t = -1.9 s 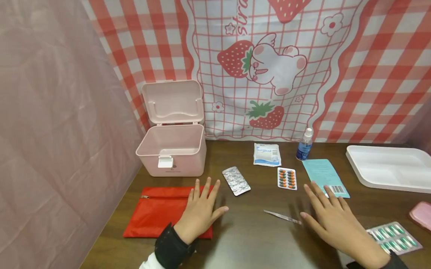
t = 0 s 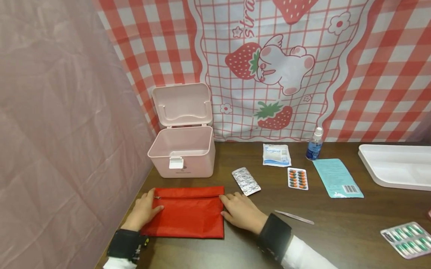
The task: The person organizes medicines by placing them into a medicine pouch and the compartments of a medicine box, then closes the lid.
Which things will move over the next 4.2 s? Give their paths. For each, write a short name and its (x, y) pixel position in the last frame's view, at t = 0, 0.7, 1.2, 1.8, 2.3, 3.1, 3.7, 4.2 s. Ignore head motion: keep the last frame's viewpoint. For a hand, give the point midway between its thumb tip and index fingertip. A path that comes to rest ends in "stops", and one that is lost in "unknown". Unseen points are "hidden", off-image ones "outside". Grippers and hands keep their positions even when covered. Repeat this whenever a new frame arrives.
red zippered pouch: (185, 213) (186, 213) (192, 212) (206, 203) (216, 200) (223, 201) stops
left hand: (163, 197) (161, 195) (165, 192) (171, 188) (177, 189) (188, 200) (190, 200) (191, 198)
right hand: (225, 204) (223, 200) (228, 193) (247, 186) (260, 184) (264, 187) (263, 188) (267, 186)

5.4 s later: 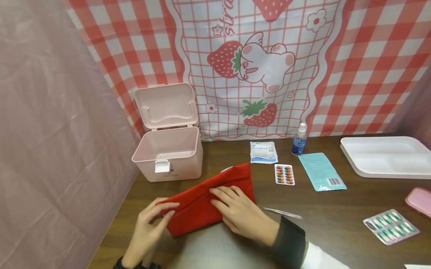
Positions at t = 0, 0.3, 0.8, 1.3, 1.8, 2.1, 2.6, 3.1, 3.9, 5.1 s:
metal tweezers: (283, 213) (283, 213) (283, 213) (283, 213) (283, 213) (283, 213) (283, 213) (274, 205) (279, 212) (219, 209)
right hand: (220, 205) (220, 200) (226, 207) (232, 226) (236, 226) (254, 209) (283, 207) (286, 211) (288, 214) (233, 206)

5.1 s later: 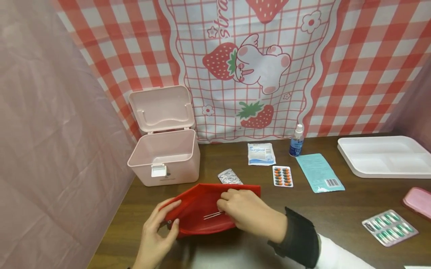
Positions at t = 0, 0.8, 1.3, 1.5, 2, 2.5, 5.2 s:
metal tweezers: (215, 214) (214, 228) (216, 229) stops
right hand: (231, 210) (224, 220) (222, 220) (224, 220) (248, 202) (278, 180) (284, 172)

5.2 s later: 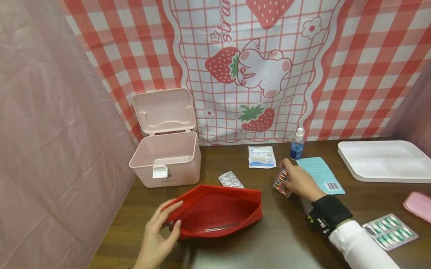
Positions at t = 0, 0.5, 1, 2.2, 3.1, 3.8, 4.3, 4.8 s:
blister pack of orange and green capsules: (283, 183) (277, 175) (262, 166) (212, 216) (216, 231) (222, 229) stops
right hand: (284, 175) (279, 170) (266, 167) (217, 215) (219, 228) (226, 194) (245, 171) (244, 178)

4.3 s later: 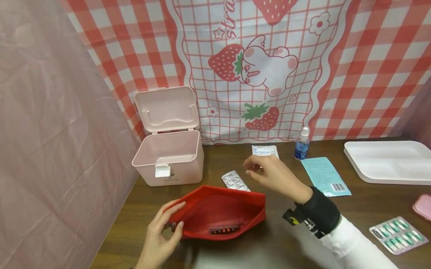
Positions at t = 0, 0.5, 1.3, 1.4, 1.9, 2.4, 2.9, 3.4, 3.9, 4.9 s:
silver foil blister pack: (236, 182) (236, 182) (234, 182) (234, 182) (237, 179) (238, 178) (239, 173) (242, 169) (238, 166) (214, 220)
right hand: (249, 171) (247, 178) (236, 187) (236, 187) (239, 179) (240, 169) (241, 172) (244, 167) (241, 160) (213, 217)

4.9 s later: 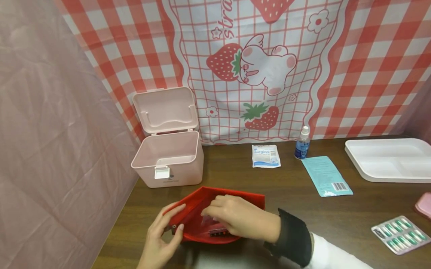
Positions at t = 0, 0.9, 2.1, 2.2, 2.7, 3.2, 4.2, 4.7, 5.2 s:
red zippered pouch: (217, 215) (217, 214) (219, 216) (219, 216) (219, 217) (220, 218) (228, 218) (244, 217) (252, 217)
silver foil blister pack: (213, 222) (209, 231) (222, 229) stops
left hand: (188, 215) (188, 216) (188, 216) (188, 216) (189, 217) (188, 218) (197, 216) (212, 210) (221, 208)
right hand: (213, 218) (213, 230) (246, 174) (252, 168) (267, 162) (265, 159) (267, 161) (273, 159) (279, 153)

